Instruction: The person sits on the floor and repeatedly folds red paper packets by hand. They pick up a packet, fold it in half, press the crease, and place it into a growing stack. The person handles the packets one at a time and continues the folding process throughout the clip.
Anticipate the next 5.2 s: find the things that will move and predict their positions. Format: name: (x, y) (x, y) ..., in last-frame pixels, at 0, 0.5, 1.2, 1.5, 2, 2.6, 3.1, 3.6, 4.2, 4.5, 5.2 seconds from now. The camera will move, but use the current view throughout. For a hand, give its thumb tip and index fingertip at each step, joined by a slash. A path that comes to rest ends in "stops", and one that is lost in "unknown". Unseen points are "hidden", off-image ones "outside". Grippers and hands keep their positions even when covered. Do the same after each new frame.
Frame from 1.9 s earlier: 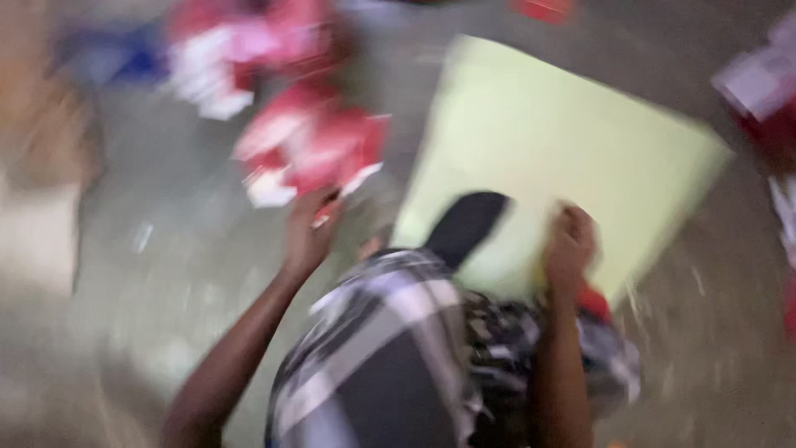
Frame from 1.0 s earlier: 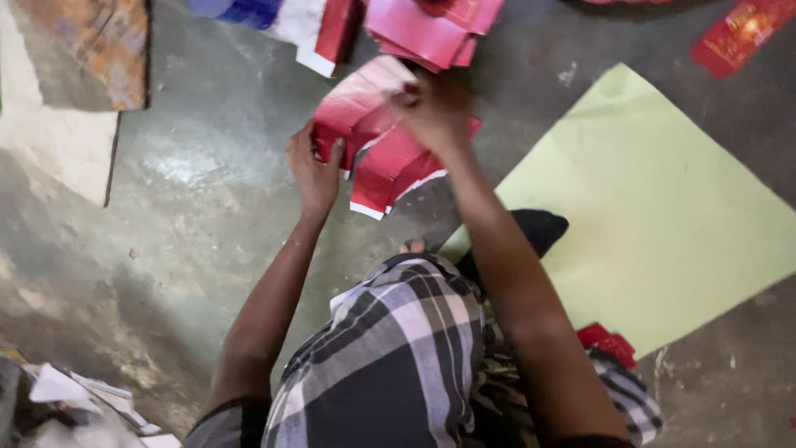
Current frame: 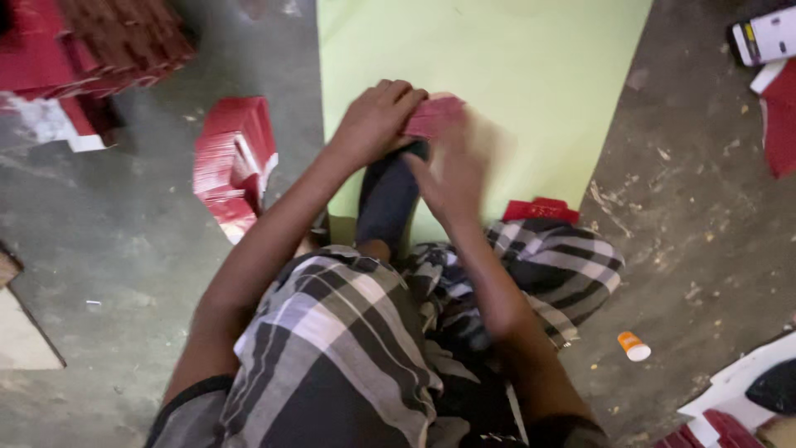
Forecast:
thick stack of red paper packets: (432, 118) (412, 122) (455, 166) (460, 152) (420, 125) (408, 131) (425, 126) (427, 127) (452, 147) (415, 76) (391, 129)
left hand: (419, 137)/(422, 91) (408, 137)/(412, 87) (436, 173)/(445, 167) (433, 165)/(443, 147) (417, 153)/(424, 95) (410, 98)/(415, 91) (414, 96)/(422, 97) (426, 102)/(414, 89) (455, 164)/(444, 137) (416, 93)/(406, 69) (402, 145)/(404, 95)
right hand: (414, 159)/(456, 121) (399, 156)/(426, 105) (491, 160)/(523, 134) (490, 149)/(510, 118) (419, 151)/(434, 105) (397, 141)/(428, 84) (429, 158)/(487, 109) (487, 85)/(436, 78) (505, 77)/(456, 113) (475, 121)/(464, 96) (394, 167)/(420, 115)

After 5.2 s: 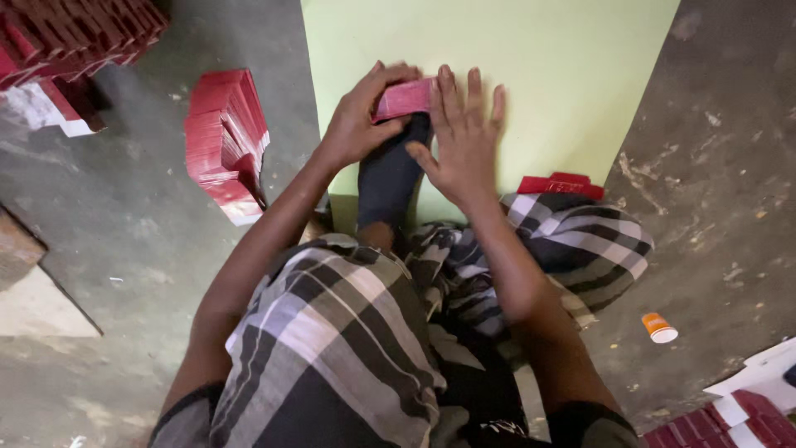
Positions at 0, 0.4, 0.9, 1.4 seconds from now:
thick stack of red paper packets: (405, 100) (430, 96) (435, 100) (428, 84)
left hand: (417, 118)/(418, 59) (422, 66)/(425, 60) (423, 57)/(427, 59) (428, 97)/(420, 53)
right hand: (410, 142)/(437, 81) (438, 108)/(474, 40) (502, 35)/(441, 42) (509, 56)/(432, 31)

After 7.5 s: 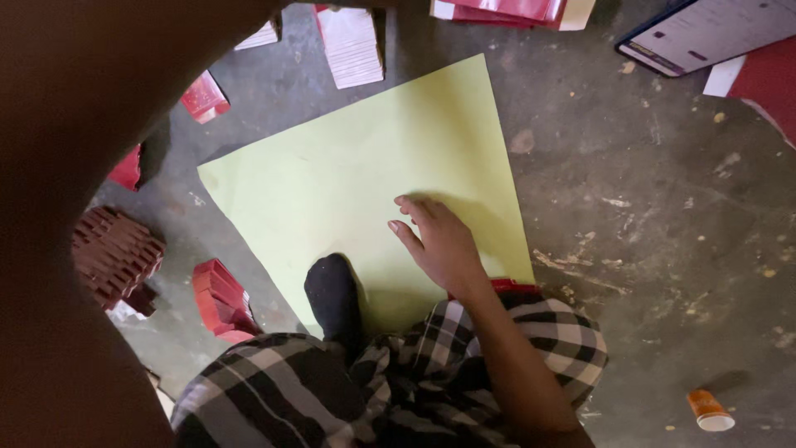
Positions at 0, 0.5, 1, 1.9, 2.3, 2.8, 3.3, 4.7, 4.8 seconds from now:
thin bundle of red and white paper packets: hidden hidden hidden (363, 214) (362, 199) (329, 237) (235, 350) (346, 401) (346, 381)
right hand: (394, 224)/(402, 202) (389, 218)/(397, 196) (374, 203)/(377, 178) (401, 247)/(441, 218) (358, 235)/(351, 195) (343, 263)/(360, 255) (257, 375)/(273, 353) (340, 432)/(346, 398) (335, 408)/(353, 380)

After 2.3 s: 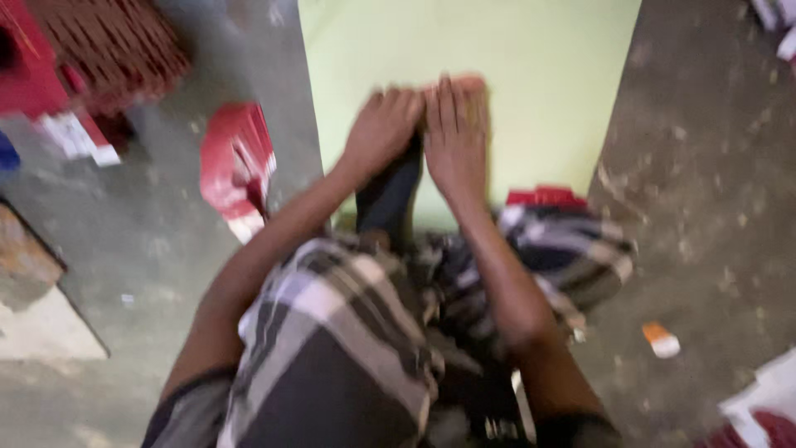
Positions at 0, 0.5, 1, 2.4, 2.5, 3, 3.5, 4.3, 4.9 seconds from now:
thin bundle of red and white paper packets: (445, 92) (481, 79) (477, 103) (579, 174) (570, 163) (547, 154) (529, 150) (519, 151) (513, 147)
left hand: (416, 113)/(420, 90) (448, 112)/(461, 87) (423, 133)/(455, 103) (509, 197)/(530, 164) (499, 194)/(520, 159) (481, 173)/(499, 140) (477, 169)/(491, 141) (469, 172)/(490, 145) (467, 169)/(483, 142)
right hand: (417, 135)/(437, 85) (479, 114)/(493, 112) (480, 142)/(491, 128) (553, 210)/(552, 187) (536, 198)/(545, 182) (526, 198)/(537, 184) (513, 190)/(521, 172) (500, 185)/(508, 181) (496, 172)/(498, 167)

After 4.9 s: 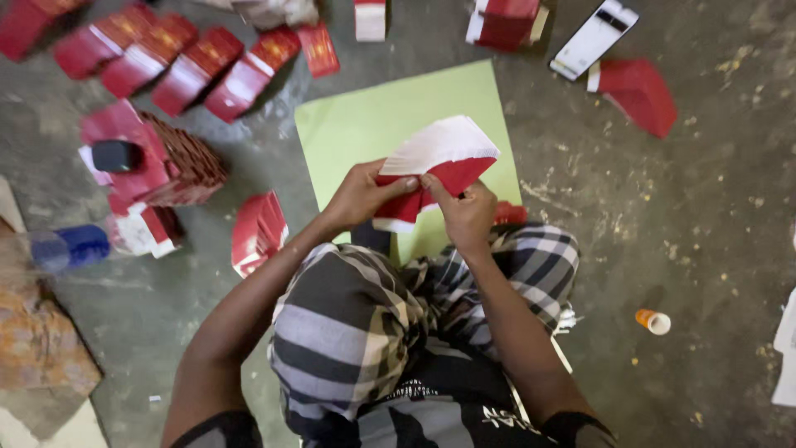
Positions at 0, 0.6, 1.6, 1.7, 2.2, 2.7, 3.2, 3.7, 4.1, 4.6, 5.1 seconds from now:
thin bundle of red and white paper packets: (434, 165) (440, 158) (415, 186) (415, 185) (415, 185) (407, 199) (409, 203) (410, 197) stops
left hand: (411, 185)/(418, 172) (417, 166)/(414, 151) (404, 184)/(403, 170) (403, 183)/(402, 169) (402, 185)/(401, 172) (400, 214)/(401, 189) (405, 228)/(405, 190) stops
right hand: (428, 181)/(430, 181) (444, 185)/(445, 183) (446, 170)/(442, 170) (443, 176)/(441, 176) (442, 181)/(441, 183) (447, 180)/(446, 178) (444, 163)/(437, 169) (435, 182)/(441, 178) stops

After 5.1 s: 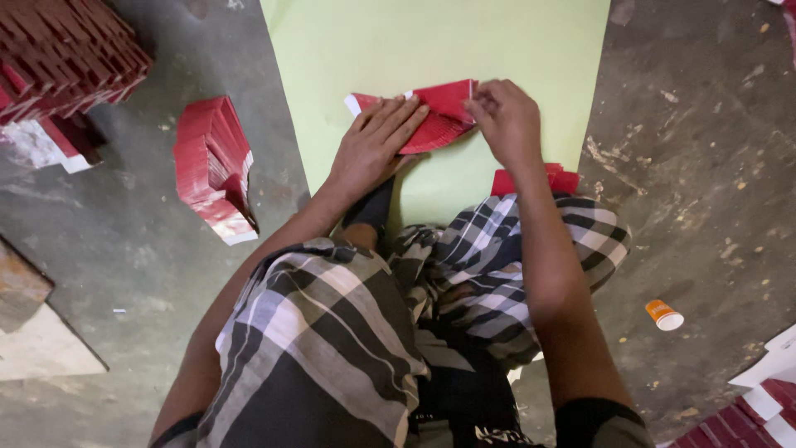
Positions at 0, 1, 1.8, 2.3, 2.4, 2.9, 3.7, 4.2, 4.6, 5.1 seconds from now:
left hand: (422, 158)/(424, 105) (421, 159)/(420, 105) (422, 158)/(417, 107) (417, 156)/(416, 108) (416, 154)/(417, 108) (419, 159)/(419, 108) (415, 160)/(416, 107) (413, 159)/(410, 104) stops
right hand: (465, 100)/(472, 92) (456, 101)/(463, 85) (457, 97)/(461, 79) (454, 97)/(465, 84) (457, 95)/(464, 83) (457, 96)/(459, 86) (450, 102)/(460, 92) (447, 102)/(457, 90) (444, 99)/(452, 85) (443, 99)/(451, 82)

